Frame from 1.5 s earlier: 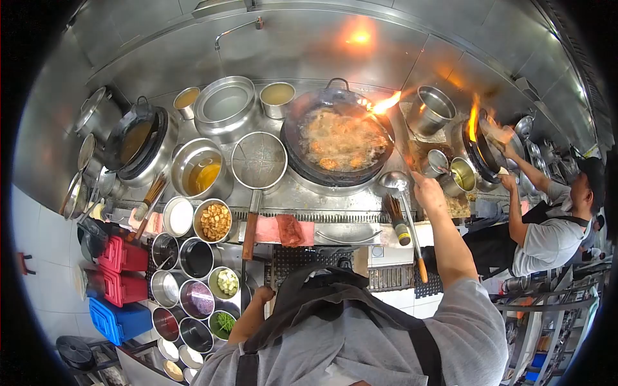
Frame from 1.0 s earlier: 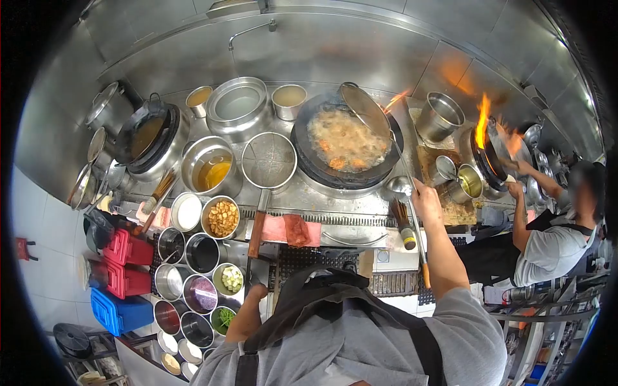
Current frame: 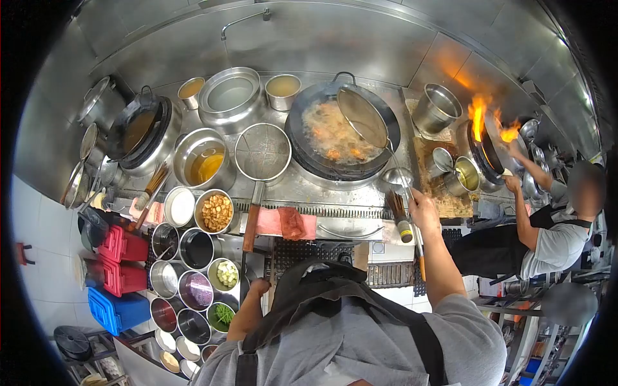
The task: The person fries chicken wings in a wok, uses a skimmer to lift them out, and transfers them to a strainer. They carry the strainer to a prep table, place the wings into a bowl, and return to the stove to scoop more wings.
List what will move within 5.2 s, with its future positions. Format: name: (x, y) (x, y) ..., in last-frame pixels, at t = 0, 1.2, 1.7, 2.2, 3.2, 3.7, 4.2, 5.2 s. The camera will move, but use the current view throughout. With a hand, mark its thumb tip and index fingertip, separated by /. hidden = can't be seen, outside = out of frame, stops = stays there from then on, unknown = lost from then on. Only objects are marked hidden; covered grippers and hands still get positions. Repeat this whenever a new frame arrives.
fine mesh skimmer with wire handle: (364, 119) (353, 112) (351, 117) (335, 100) (378, 97) (349, 117) (365, 129) (341, 109)
batch of rectangular fried pieces: hidden hidden (319, 121) (311, 103) (276, 160) (276, 159) (275, 163) (275, 166)
batch of fried chicken wings: (339, 135) (339, 135) (339, 135) (339, 135) (339, 135) (339, 135) (339, 129) (375, 129)
left hand: (269, 285)/(267, 287) (382, 257)/(382, 249) (257, 226)/(245, 220) (258, 228)/(252, 216) (261, 228)/(262, 215) (262, 228)/(260, 214) (264, 230)/(261, 216) (264, 234)/(260, 217)
right hand: (413, 200)/(412, 189) (389, 180)/(385, 179) (374, 189)/(372, 189) (356, 170)/(353, 172) (399, 163)/(398, 161) (376, 184)/(372, 184) (399, 200)/(393, 199) (400, 186)/(397, 176)

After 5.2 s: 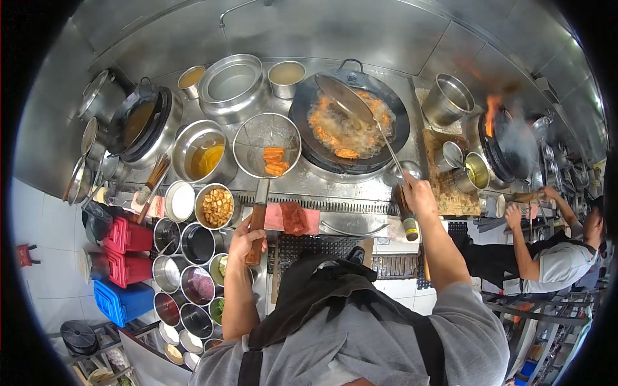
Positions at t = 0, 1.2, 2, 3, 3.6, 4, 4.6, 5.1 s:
fine mesh skimmer with wire handle: (347, 100) (348, 111) (344, 104) (339, 107) (350, 121) (350, 122) (353, 126) (337, 119)
wire strainer with wooden handle: (267, 147) (268, 145) (264, 134) (265, 142) (270, 151) (268, 148) (279, 120) (275, 153)
batch of rectangular fried pieces: (275, 161) (279, 159) (277, 149) (273, 158) (284, 172) (285, 170) (301, 146) (287, 175)
left hand: (263, 233)/(260, 215) (265, 232)/(261, 214) (263, 217)/(257, 199) (262, 228)/(256, 211) (263, 247)/(256, 226) (267, 239)/(260, 221) (277, 216)/(272, 198) (274, 234)/(267, 217)
right hand: (408, 186)/(405, 174) (385, 191)/(381, 189) (358, 177)/(356, 178) (358, 189)/(352, 185) (381, 207)/(377, 206) (386, 208)/(380, 207) (382, 207)/(378, 206) (373, 207)/(370, 206)

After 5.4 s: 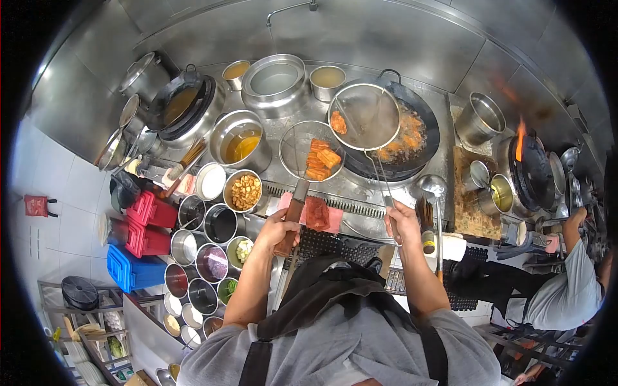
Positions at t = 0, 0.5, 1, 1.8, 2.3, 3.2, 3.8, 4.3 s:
fine mesh skimmer with wire handle: (365, 117) (376, 99) (399, 117) hidden hidden (384, 152) (417, 110) (399, 133)
wire strainer with wooden handle: (312, 152) (295, 153) (296, 153) outside outside (192, 326) (299, 164) (316, 153)
batch of rectangular fried pieces: (322, 159) (301, 158) (301, 160) outside outside outside stops
batch of fried chicken wings: (406, 138) (406, 138) (406, 138) (406, 138) (406, 138) (406, 138) (406, 138) (380, 124)
left hand: (298, 226)/(298, 214) (285, 214)/(286, 207) (291, 225)/(289, 212) outside outside outside/(270, 377) (323, 267)/(306, 243) (322, 233)/(314, 213)
right hand: (388, 209)/(384, 205) (419, 189)/(417, 174) (434, 187)/(437, 172) (322, 286)/(317, 283) (305, 322)/(300, 318) (414, 196)/(423, 185) (462, 173)/(459, 159) (424, 195)/(421, 187)

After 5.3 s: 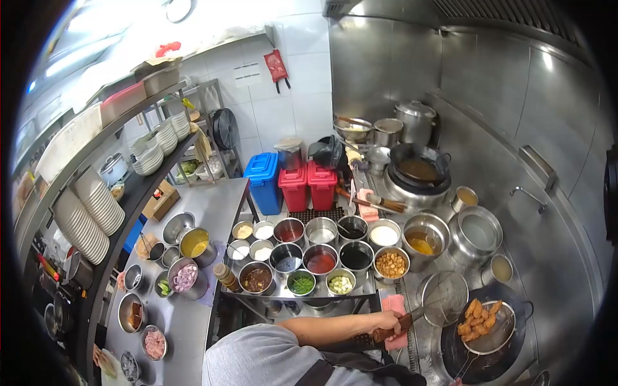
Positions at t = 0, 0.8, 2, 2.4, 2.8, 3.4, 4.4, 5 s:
fine mesh skimmer with wire handle: hidden (481, 304) (516, 351) (514, 361) (521, 352) (525, 360) (491, 330) (480, 301)
batch of fried chicken wings: hidden (460, 301) (445, 285) (445, 285) (445, 285) (445, 285) (440, 292) (444, 294)
single fried chicken wing: hidden (448, 328) (415, 347) (420, 346) (469, 315) (475, 321) hidden hidden

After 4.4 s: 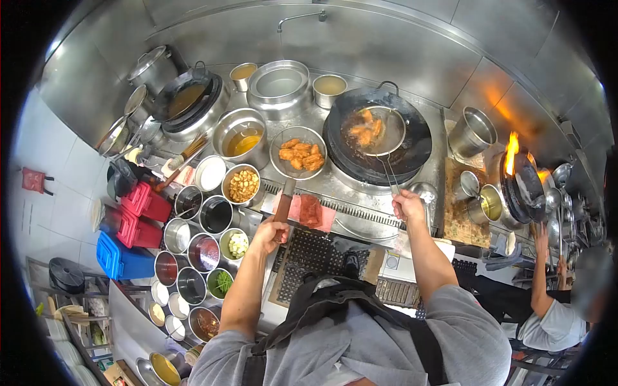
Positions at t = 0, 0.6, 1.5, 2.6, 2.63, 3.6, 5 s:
fine mesh skimmer with wire handle: (380, 131) (340, 125) (362, 92) (430, 83) (436, 83) hidden hidden
wire strainer with wooden handle: (297, 154) (303, 152) (295, 151) (302, 149) (301, 150) hidden outside
batch of fried chicken wings: (301, 155) (304, 154) (295, 147) (302, 145) (303, 145) hidden outside
left hand: (286, 225)/(284, 220) (290, 213)/(289, 212) (275, 219)/(276, 215) (292, 218)/(290, 216) (292, 218)/(290, 216) unknown
right hand: (394, 195)/(396, 199) (385, 213)/(382, 203) (410, 188)/(411, 175) (443, 158)/(441, 153) (447, 158)/(447, 152) unknown

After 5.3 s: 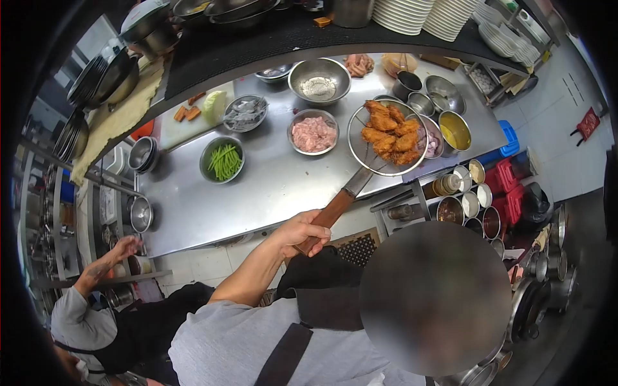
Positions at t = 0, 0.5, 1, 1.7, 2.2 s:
wire strainer with wooden handle: (388, 138) (347, 76) (395, 83) (462, 370) (455, 374)
batch of fried chicken wings: (391, 132) (338, 74) (321, 82) stops
left hand: (330, 233)/(331, 224) (311, 152)/(326, 149) (334, 179)/(350, 174) (437, 344)/(439, 339) (442, 336)/(444, 326)
right hand: (416, 311)/(417, 309) (413, 316)/(414, 313) (405, 317)/(405, 315) (330, 350)/(328, 354) (318, 352)/(314, 354)

